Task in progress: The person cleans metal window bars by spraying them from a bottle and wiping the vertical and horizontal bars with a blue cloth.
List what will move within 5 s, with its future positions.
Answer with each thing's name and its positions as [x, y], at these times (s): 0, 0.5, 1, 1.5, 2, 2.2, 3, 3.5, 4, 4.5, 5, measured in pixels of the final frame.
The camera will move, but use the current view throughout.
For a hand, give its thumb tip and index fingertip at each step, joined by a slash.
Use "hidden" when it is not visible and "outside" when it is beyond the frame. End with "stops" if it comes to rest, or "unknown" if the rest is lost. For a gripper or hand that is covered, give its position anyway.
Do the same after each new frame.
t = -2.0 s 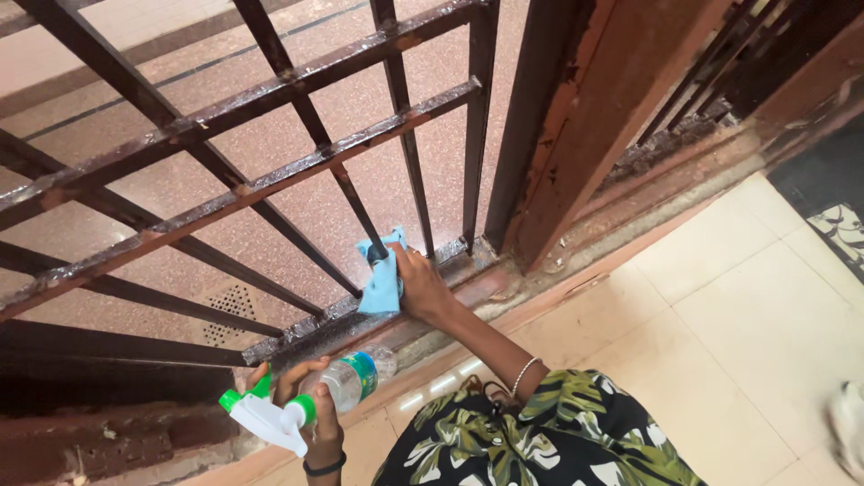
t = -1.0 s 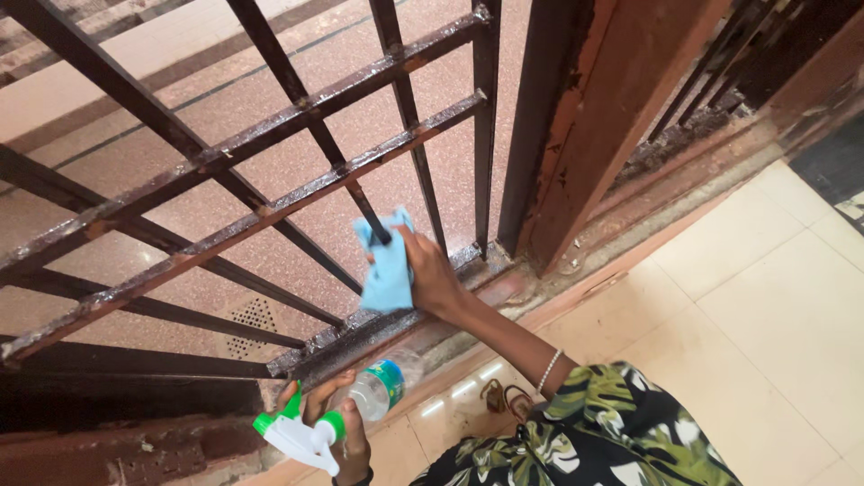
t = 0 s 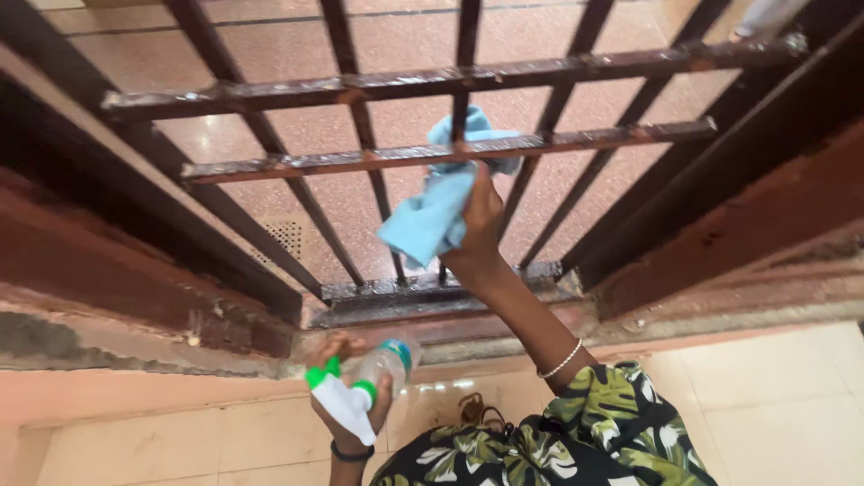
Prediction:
light blue cloth: [443, 189] [432, 267] [400, 203] [410, 274] [336, 238] [307, 237] [348, 246] [373, 276] [375, 260] [439, 222] [509, 204]
clear spray bottle with white and green trigger: [365, 385] [361, 405] [333, 434] [341, 450] [327, 468] [323, 470] [306, 471] [291, 462] [289, 462] [457, 378] [482, 369]
left hand: [382, 368]/[333, 339] [387, 390]/[341, 356] [359, 417]/[307, 391] [367, 433]/[319, 404] [353, 444]/[299, 422] [350, 449]/[296, 425] [331, 451]/[279, 430] [317, 443]/[265, 421] [317, 439]/[266, 402] [478, 380]/[416, 293] [493, 355]/[440, 299]
right hand: [426, 208]/[460, 163] [429, 269]/[447, 238] [367, 221]/[401, 180] [405, 287]/[414, 254] [347, 260]/[375, 204] [340, 251]/[332, 219] [363, 234]/[356, 242] [405, 272]/[382, 263] [407, 244]/[379, 248] [497, 237]/[484, 232] [543, 225]/[547, 220]

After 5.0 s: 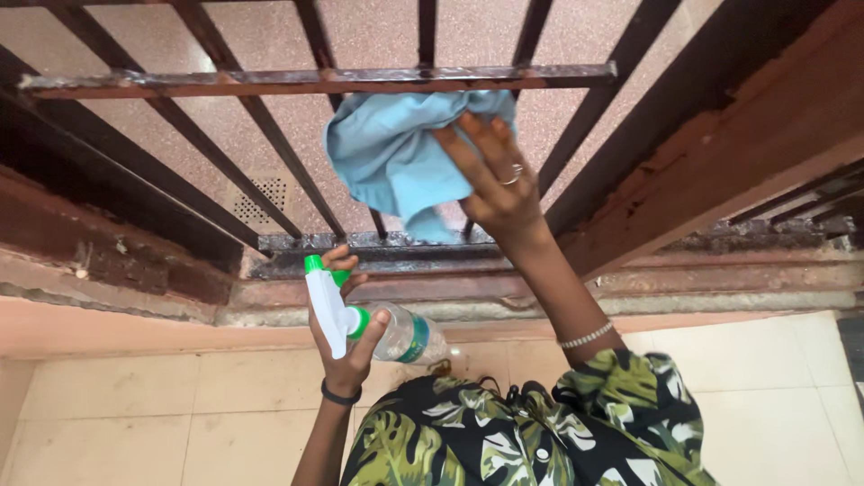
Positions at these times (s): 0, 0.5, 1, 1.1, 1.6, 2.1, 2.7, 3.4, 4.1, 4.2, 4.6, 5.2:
light blue cloth: [408, 155] [420, 204] [467, 295] [469, 291] [381, 136] [374, 224] [417, 128] [419, 188] [425, 205] [379, 153] [405, 196] [338, 152]
clear spray bottle with white and green trigger: [374, 325] [466, 317] [510, 304] [517, 296] [637, 313] [537, 281] [535, 306] [505, 314] [539, 315] [538, 320] [522, 318] [519, 328]
left hand: [386, 312]/[336, 254] [482, 305]/[417, 229] [452, 320]/[439, 250] [465, 313]/[461, 265] [399, 148]/[398, 122] [374, 247]/[374, 223] [421, 144]/[382, 101] [441, 189]/[425, 160] [442, 204]/[438, 187] [424, 177]/[422, 159] [427, 209]/[431, 197] [374, 156]/[346, 135]
right hand: [445, 179]/[449, 174] [480, 279]/[455, 203] [520, 359]/[485, 287] [534, 350]/[497, 285] [582, 363]/[595, 280] [501, 307]/[517, 260] [504, 330]/[521, 279] [499, 359]/[512, 291] [528, 354]/[538, 292] [526, 357]/[534, 296] [516, 355]/[518, 298] [512, 366]/[513, 305]

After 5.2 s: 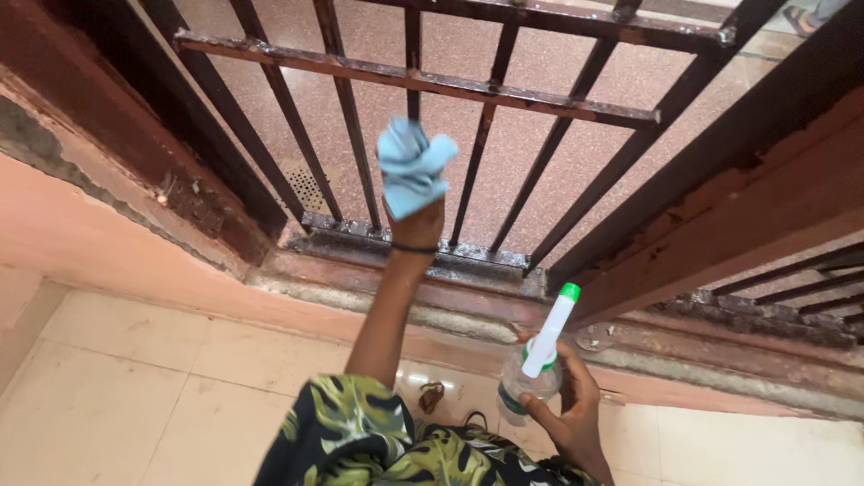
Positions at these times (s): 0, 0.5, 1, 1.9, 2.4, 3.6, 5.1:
light blue cloth: [413, 167] [335, 199] [381, 226] [331, 221] [371, 137] [425, 225] [530, 198]
clear spray bottle with white and green trigger: [537, 362] [537, 376] [532, 375] [518, 370] [521, 378] [555, 360] [552, 394]
left hand: [442, 177]/[424, 155] [393, 176]/[394, 167] [394, 211]/[389, 196] [351, 226]/[333, 209] [399, 162]/[388, 139] [453, 204]/[438, 181] [561, 207]/[553, 185]
right hand: [523, 396]/[537, 340] [534, 414]/[529, 351] [537, 416]/[523, 352] [521, 411]/[510, 352] [520, 418]/[513, 357] [523, 392]/[552, 326] [536, 386]/[545, 361]

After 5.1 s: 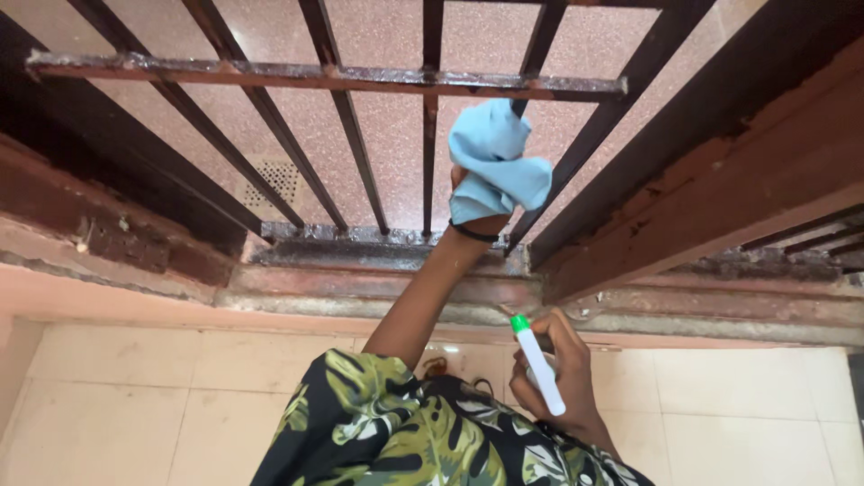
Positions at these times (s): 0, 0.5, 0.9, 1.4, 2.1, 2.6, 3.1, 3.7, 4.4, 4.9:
light blue cloth: [494, 162] [454, 220] [428, 162] [374, 230] [370, 218] [271, 165] [289, 238] [269, 210] [253, 185] [257, 102]
clear spray bottle with white and green trigger: [537, 370] [523, 363] [530, 390] [513, 390] [518, 371] [503, 377] [493, 375] [500, 372] [508, 370] [509, 385]
left hand: [527, 168]/[516, 144] [470, 239]/[462, 213] [454, 175]/[433, 147] [390, 207]/[385, 186] [386, 216]/[379, 197] [307, 148]/[291, 127] [291, 215]/[279, 203] [297, 198]/[285, 191] [264, 165]/[254, 156] [286, 97]/[244, 68]
right hand: [520, 364]/[526, 337] [501, 363]/[502, 313] [508, 386]/[508, 341] [522, 368]/[520, 320] [527, 352]/[528, 302] [507, 359]/[507, 306] [496, 354]/[497, 304] [506, 352]/[507, 307] [510, 351]/[513, 305] [509, 365]/[513, 318]

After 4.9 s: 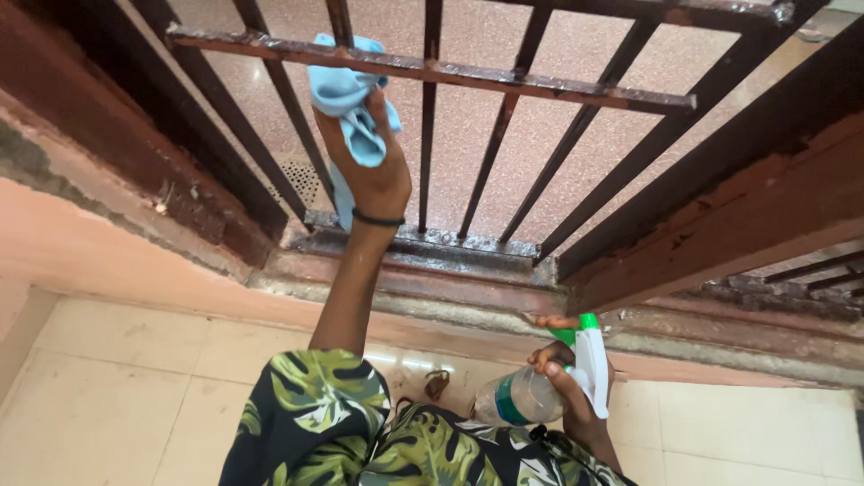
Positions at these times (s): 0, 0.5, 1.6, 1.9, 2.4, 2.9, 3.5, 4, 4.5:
light blue cloth: [351, 101] [367, 205] [410, 237] [408, 172] [402, 159] [381, 249] [507, 161] [478, 206] [502, 193]
clear spray bottle with white and green trigger: [547, 386] [549, 384] [552, 384] [553, 383] [542, 380] [546, 377] [564, 383] [545, 384] [554, 381]
left hand: [378, 99]/[345, 70] [386, 186]/[377, 176] [413, 232]/[387, 213] [448, 126]/[429, 112] [450, 129]/[406, 108] [445, 203]/[425, 193] [515, 144]/[508, 140] [490, 199]/[456, 166] [514, 186]/[482, 144]

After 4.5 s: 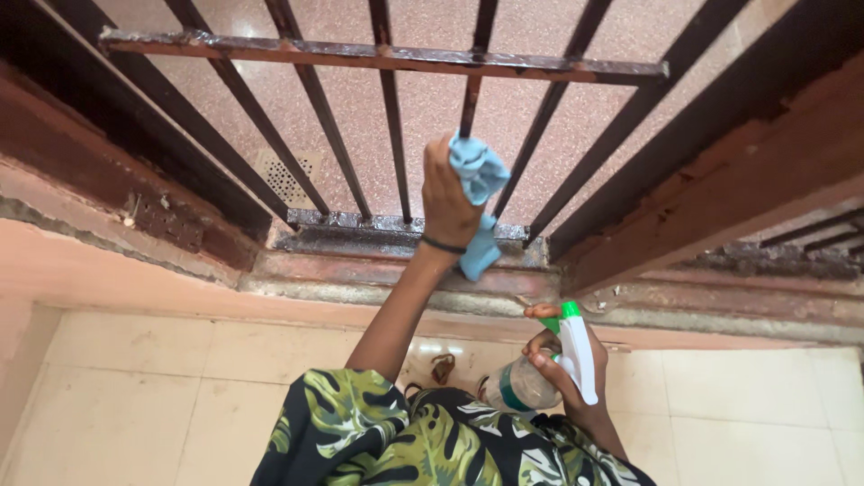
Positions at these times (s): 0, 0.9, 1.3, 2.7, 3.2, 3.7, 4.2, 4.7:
light blue cloth: [477, 182] [468, 224] [513, 159] [491, 178] [505, 221] [468, 215] [487, 157] [437, 269]
clear spray bottle with white and green trigger: [543, 371] [543, 372] [535, 364] [522, 351] [542, 345] [547, 352] [544, 354] [515, 345]
left hand: [489, 175]/[451, 134] [492, 218]/[519, 199] [504, 152]/[522, 121] [476, 180]/[504, 161] [488, 223]/[512, 200] [451, 203]/[459, 183] [481, 136]/[473, 107] [388, 261]/[381, 243]
right hand: [539, 355]/[542, 313] [535, 358]/[541, 317] [523, 353]/[527, 312] [501, 344]/[504, 303] [523, 339]/[526, 297] [540, 341]/[542, 299] [532, 348]/[533, 305] [493, 352]/[490, 320]

